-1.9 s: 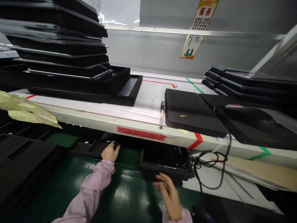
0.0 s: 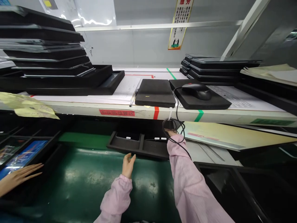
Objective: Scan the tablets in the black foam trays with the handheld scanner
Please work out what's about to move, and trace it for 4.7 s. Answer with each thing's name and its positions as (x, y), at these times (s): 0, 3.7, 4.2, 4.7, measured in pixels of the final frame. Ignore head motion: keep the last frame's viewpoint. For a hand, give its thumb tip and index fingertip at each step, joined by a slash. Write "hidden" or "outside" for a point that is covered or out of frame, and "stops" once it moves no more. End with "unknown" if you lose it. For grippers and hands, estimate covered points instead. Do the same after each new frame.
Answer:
grey tablet in plastic film: (155, 136) hidden hidden (175, 179)
left hand: (134, 154)/(131, 154) (147, 130)/(142, 122) (142, 122)/(139, 119) (127, 127)/(126, 118)

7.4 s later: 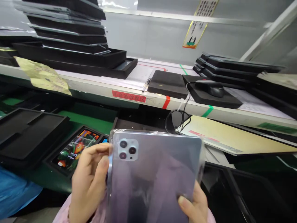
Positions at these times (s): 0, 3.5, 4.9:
grey tablet in plastic film: (155, 180) (134, 189) (139, 173)
grey tablet in plastic film: hidden (133, 206) (112, 194)
right hand: (183, 194)/(177, 172) (179, 171)/(191, 174) (135, 221)/outside

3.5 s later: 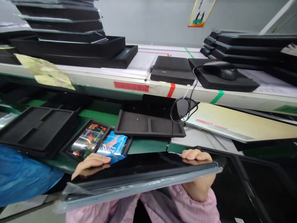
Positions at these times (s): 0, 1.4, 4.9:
black foam tray with two compartments: (149, 124) (149, 124) outside
grey tablet in plastic film: (142, 173) (147, 160) hidden
grey tablet in plastic film: (142, 188) (122, 178) hidden
right hand: (185, 157)/(198, 159) (144, 200)/(138, 205) outside

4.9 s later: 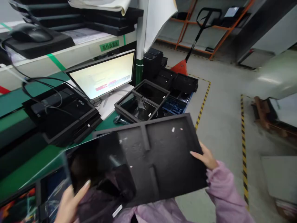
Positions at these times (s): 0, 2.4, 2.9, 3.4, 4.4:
black foam tray with two compartments: (151, 160) (136, 103) stops
black foam tray with two lit tablets: hidden (43, 218) (49, 216) (69, 192) (93, 163)
handheld barcode scanner: (119, 120) (112, 122) (117, 129) (122, 138) (133, 150)
right hand: (190, 152)/(190, 139) (122, 126)/(121, 117) unknown

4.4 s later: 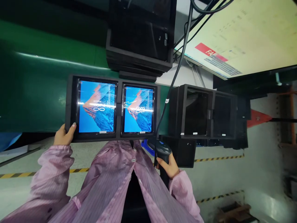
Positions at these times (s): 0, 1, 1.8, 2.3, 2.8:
handheld barcode scanner: (161, 155) (155, 148) (130, 150) (117, 145) (117, 146)
left hand: (76, 125)/(73, 127) (77, 123)/(74, 125) (78, 122)/(77, 122) stops
right hand: (157, 157)/(163, 145) (151, 150)/(159, 137) (123, 151)/(131, 139) (110, 145)/(120, 135) (109, 146)/(120, 137)

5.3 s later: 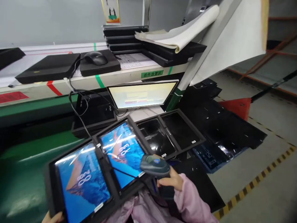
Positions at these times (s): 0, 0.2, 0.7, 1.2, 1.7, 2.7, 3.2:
black foam tray with two lit tablets: (103, 167) (143, 146) (170, 132) stops
handheld barcode scanner: (157, 170) (195, 150) (211, 137) (193, 139) (132, 172) (124, 178) (123, 179)
left hand: (72, 205)/(65, 207) (111, 171)/(108, 168) (149, 149)/(145, 145) (138, 157)/(139, 155) (59, 207)/(51, 206) (59, 191)/(55, 197) (68, 189)/(64, 193)
right hand: (160, 182)/(154, 162) (193, 152)/(191, 151) (209, 133)/(201, 133) (183, 144)/(183, 144) (128, 176)/(136, 160) (122, 183)/(129, 166) (119, 185)/(128, 168)

